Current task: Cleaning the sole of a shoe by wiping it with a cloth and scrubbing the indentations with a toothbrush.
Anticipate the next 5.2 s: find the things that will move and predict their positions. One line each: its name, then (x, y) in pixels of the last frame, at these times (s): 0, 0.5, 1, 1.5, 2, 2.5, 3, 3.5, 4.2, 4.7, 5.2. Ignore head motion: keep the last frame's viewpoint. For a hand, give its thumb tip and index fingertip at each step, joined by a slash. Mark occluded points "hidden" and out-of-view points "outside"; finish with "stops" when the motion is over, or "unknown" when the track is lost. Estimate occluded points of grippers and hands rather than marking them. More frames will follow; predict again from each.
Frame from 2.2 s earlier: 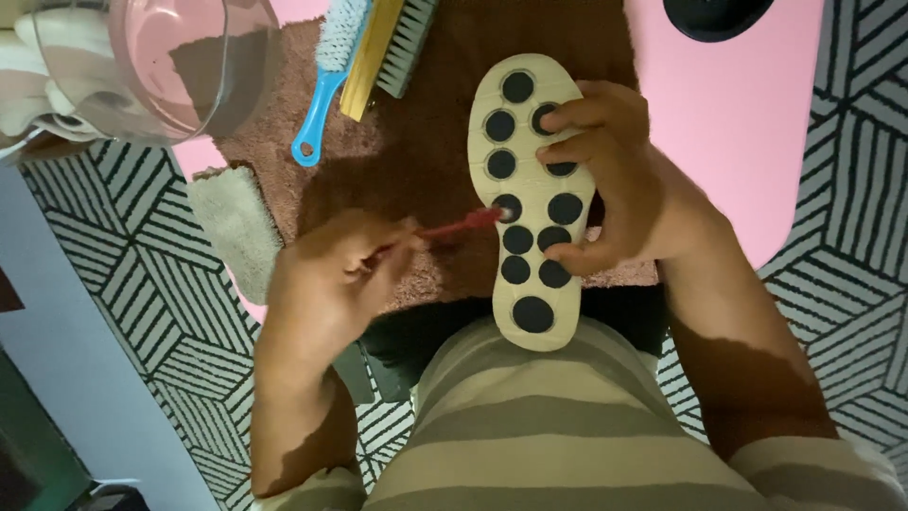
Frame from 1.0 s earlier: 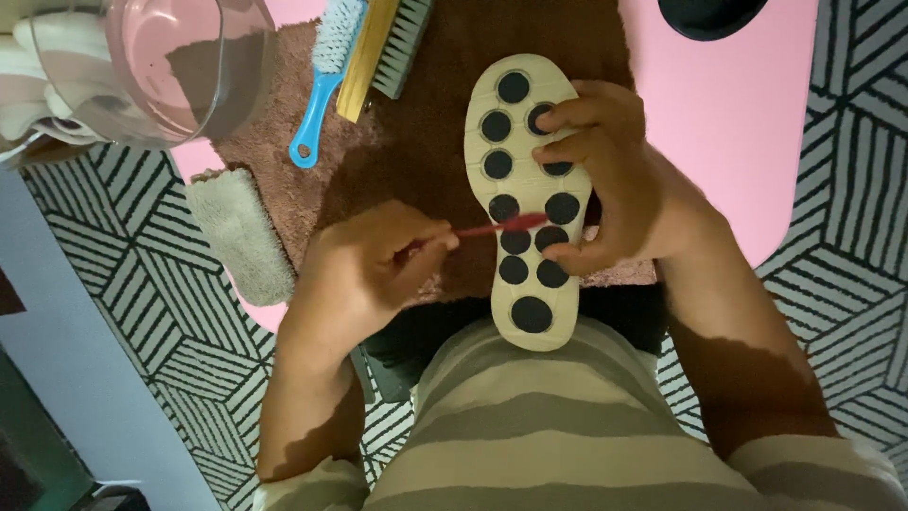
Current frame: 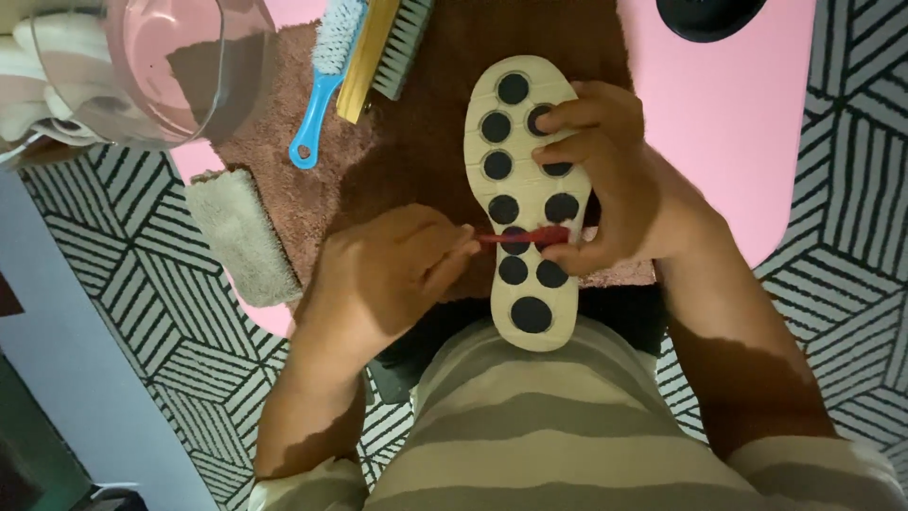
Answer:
red toothbrush: (504, 237) (510, 238) (530, 229) (534, 228) (509, 206) (477, 223) (457, 223) (469, 237) (438, 239) (427, 242) (426, 241)
left hand: (472, 242)/(464, 245) (475, 245)/(470, 245) (496, 230)/(475, 248) (494, 234)/(488, 242) (476, 215)/(464, 230) (450, 238)/(443, 234) (431, 238)/(426, 235) (443, 249)/(436, 246) (414, 249)/(410, 243) (395, 252)/(391, 258) (395, 255)/(397, 247)

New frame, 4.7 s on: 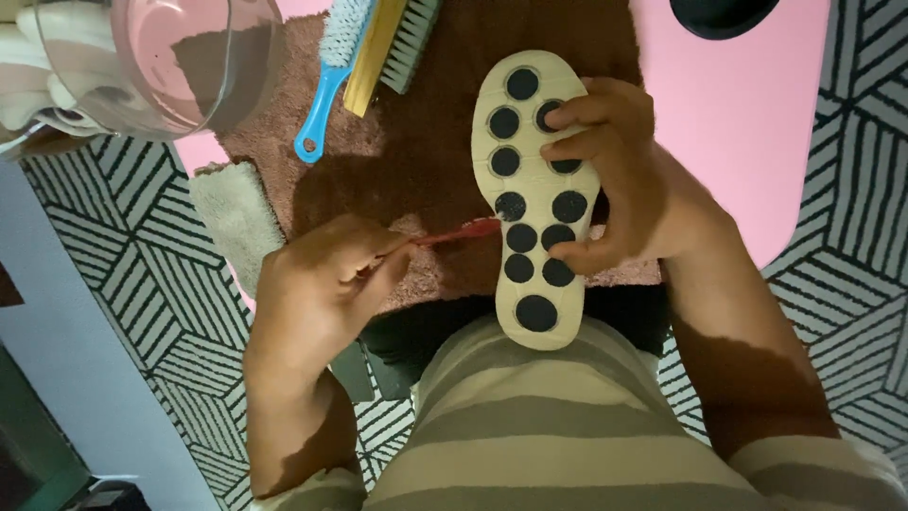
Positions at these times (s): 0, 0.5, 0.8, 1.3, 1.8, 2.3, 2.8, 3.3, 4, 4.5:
red toothbrush: (437, 238) (435, 237) (426, 230) (429, 223) (430, 218) (439, 218) (456, 223) (468, 230) (448, 225) (432, 214)
left hand: (404, 247)/(400, 253) (404, 251)/(406, 243) (398, 242)/(394, 242) (402, 237)/(397, 236) (403, 235)/(403, 218) (415, 238)/(409, 226) (434, 239)/(425, 228) (442, 242)/(435, 242) (422, 238)/(420, 236) (400, 230)/(396, 225)

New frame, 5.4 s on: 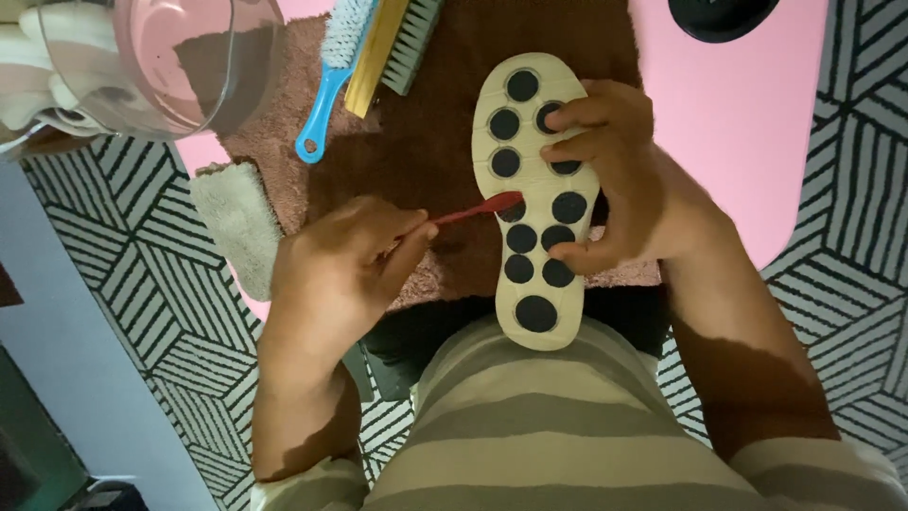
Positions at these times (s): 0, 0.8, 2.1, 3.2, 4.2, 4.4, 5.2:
red toothbrush: (455, 216) (460, 232) (446, 219) (457, 238) (431, 235) (447, 226) (435, 226)
left hand: (427, 230)/(421, 224) (432, 246)/(424, 240) (424, 234)/(417, 229) (430, 248)/(428, 236) (406, 244)/(411, 230) (421, 239)/(418, 226) (408, 240)/(409, 222)

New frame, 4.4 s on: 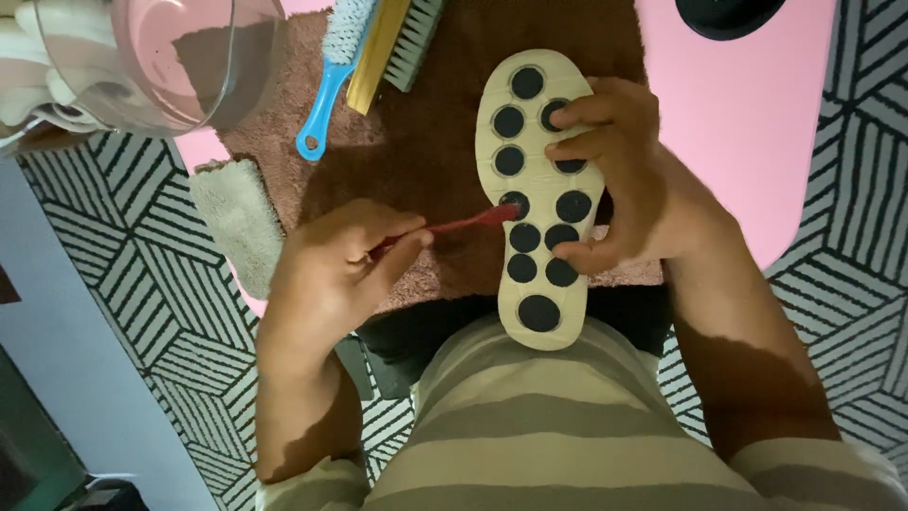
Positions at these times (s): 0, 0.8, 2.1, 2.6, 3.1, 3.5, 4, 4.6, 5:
red toothbrush: (451, 226) (439, 225) (464, 231) (477, 219) (476, 213) (445, 221) (457, 233) (472, 228) (468, 237)
left hand: (425, 239)/(422, 225) (412, 240)/(413, 222) (440, 240)/(433, 235) (447, 235)/(448, 222) (448, 231)/(446, 222) (414, 233)/(412, 223) (430, 247)/(427, 229) (442, 238)/(440, 238) (440, 242)/(435, 249)

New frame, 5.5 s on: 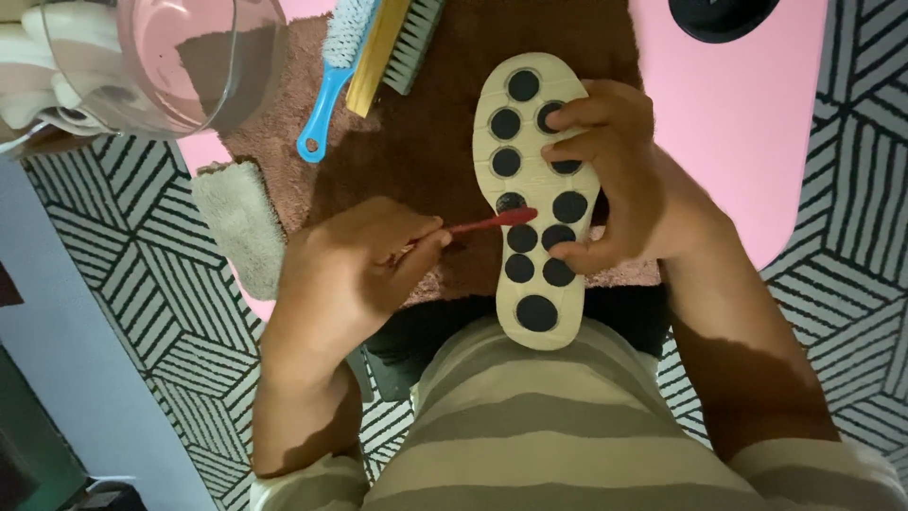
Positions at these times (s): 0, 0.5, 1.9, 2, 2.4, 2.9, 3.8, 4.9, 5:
red toothbrush: (471, 226) (459, 215) (468, 224) (510, 227) (511, 238) (490, 234) (521, 227) (490, 221) (496, 222)
left hand: (442, 239)/(441, 229) (432, 233)/(428, 222) (443, 242)/(439, 232) (473, 240)/(470, 234) (476, 239)/(479, 244) (457, 236)/(455, 239) (488, 236)/(482, 228) (458, 232)/(456, 234) (462, 232)/(465, 234)

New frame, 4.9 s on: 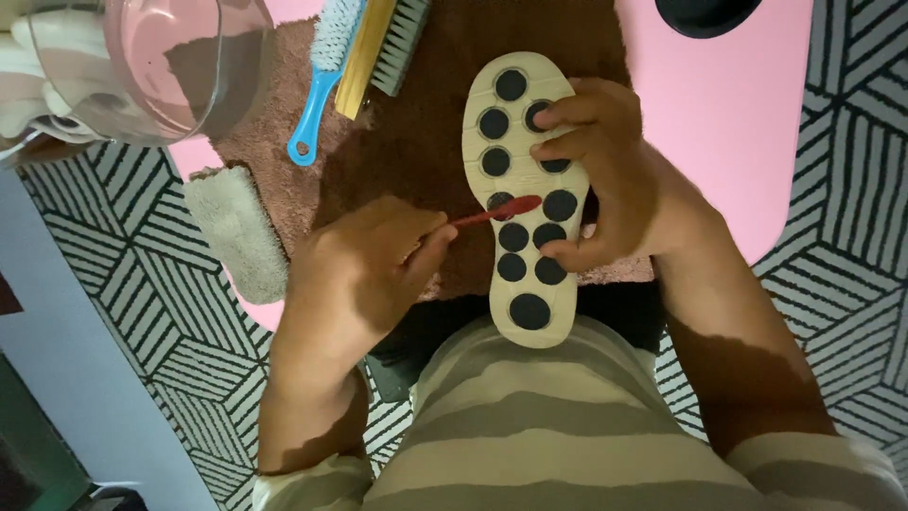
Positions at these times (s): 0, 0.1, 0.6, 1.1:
red toothbrush: (477, 219) (482, 220) (398, 218) (369, 239)
left hand: (445, 231)/(444, 232) (448, 230)/(452, 233) (374, 241)/(373, 221) (316, 249)/(318, 251)

